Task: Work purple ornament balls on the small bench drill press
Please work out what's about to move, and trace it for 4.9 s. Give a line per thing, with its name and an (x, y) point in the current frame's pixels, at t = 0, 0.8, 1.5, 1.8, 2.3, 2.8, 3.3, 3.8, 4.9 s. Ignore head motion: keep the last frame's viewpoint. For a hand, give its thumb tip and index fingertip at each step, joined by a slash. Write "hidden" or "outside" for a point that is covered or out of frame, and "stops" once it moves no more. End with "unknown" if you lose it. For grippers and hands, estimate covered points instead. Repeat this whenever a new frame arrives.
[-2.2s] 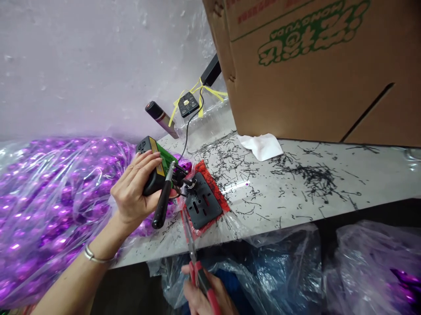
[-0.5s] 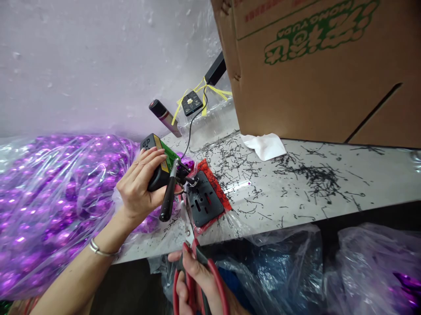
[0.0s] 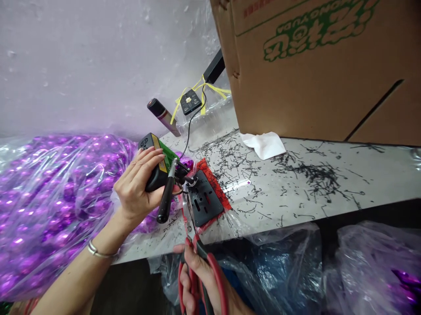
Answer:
red and black handled scissors: (195, 247) (195, 244) (195, 245) (197, 242) (195, 241) (189, 243) (197, 247) (193, 238) (194, 234)
right hand: (190, 244)/(175, 261) (195, 240)/(177, 252) (194, 241)/(175, 255) (197, 239)/(179, 249) (195, 237)/(176, 247) (191, 234)/(170, 249) (195, 248)/(173, 259) (193, 234)/(172, 247) (197, 223)/(176, 237)

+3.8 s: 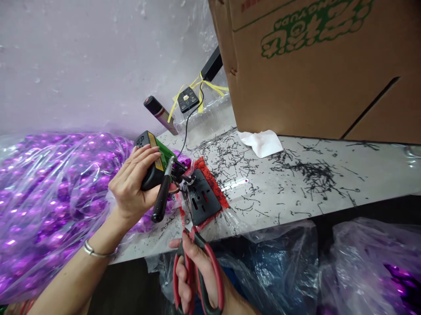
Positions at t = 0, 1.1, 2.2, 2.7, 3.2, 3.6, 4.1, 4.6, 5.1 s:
red and black handled scissors: (191, 236) (192, 233) (188, 246) (190, 241) (189, 236) (188, 247) (190, 235) (190, 250) (185, 243)
right hand: (190, 232)/(170, 245) (195, 221)/(173, 236) (186, 231)/(166, 248) (186, 234)/(166, 250) (187, 236)/(169, 249) (189, 234)/(165, 248) (189, 234)/(170, 243) (192, 249)/(173, 261) (189, 235)/(168, 249)

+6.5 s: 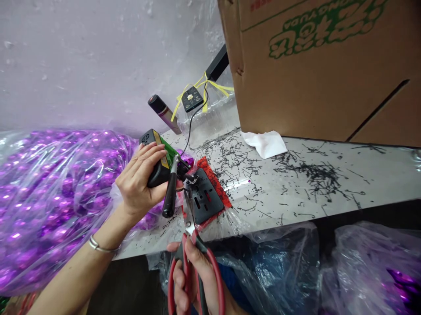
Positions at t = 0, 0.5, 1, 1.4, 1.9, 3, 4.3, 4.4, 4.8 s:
red and black handled scissors: (191, 240) (194, 219) (219, 261) (248, 213) (233, 201) (227, 201) stops
left hand: (183, 179)/(171, 154) (180, 176)/(172, 155) (185, 177)/(172, 153) (186, 177)/(175, 153) (190, 180)/(175, 155) (188, 181)/(171, 155) stops
right hand: (192, 233)/(171, 245) (194, 217)/(174, 231) (203, 274)/(206, 251) (264, 228)/(243, 197) (244, 201)/(224, 181) (223, 202)/(218, 188) (224, 201)/(213, 178) stops

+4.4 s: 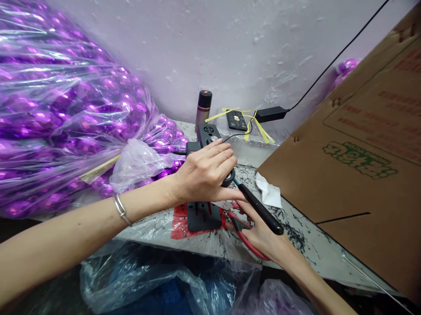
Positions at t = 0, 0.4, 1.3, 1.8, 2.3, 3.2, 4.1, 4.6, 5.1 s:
red and black handled scissors: (234, 220) (233, 221) (236, 223) (243, 222) (233, 222) (246, 221) (240, 217) (242, 218) (249, 223)
right hand: (230, 220)/(228, 196) (229, 220)/(227, 198) (238, 225)/(234, 201) (243, 226)/(236, 202) (242, 226)/(234, 199) (240, 227)/(235, 203) (239, 226)/(234, 203) (238, 227)/(234, 204) (236, 228)/(234, 207)

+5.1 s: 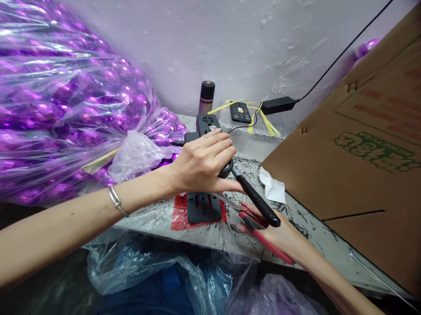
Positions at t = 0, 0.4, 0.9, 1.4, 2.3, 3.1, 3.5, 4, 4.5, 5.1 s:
red and black handled scissors: (249, 217) (249, 218) (260, 222) (242, 215) (241, 215) (238, 211) (237, 211) (240, 211) (246, 213) (237, 210)
right hand: (235, 221)/(234, 201) (233, 222)/(230, 204) (264, 232)/(254, 208) (243, 217)/(237, 194) (256, 224)/(242, 194) (249, 217)/(239, 193) (246, 221)/(238, 195) (244, 215)/(238, 194) (244, 215)/(237, 198) (236, 217)/(234, 208)

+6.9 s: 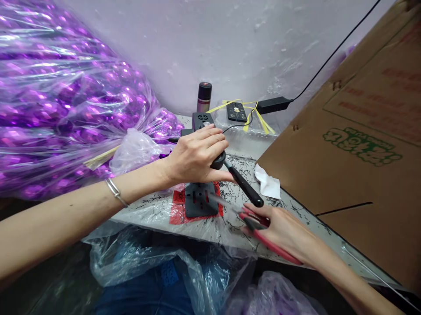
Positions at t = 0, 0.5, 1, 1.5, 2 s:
red and black handled scissors: (247, 216) (245, 212) (238, 207) (235, 204) (232, 202)
right hand: (243, 227)/(241, 222) (255, 219)/(243, 195) (248, 213)/(236, 191) (247, 214)/(235, 188) (238, 210)/(230, 187)

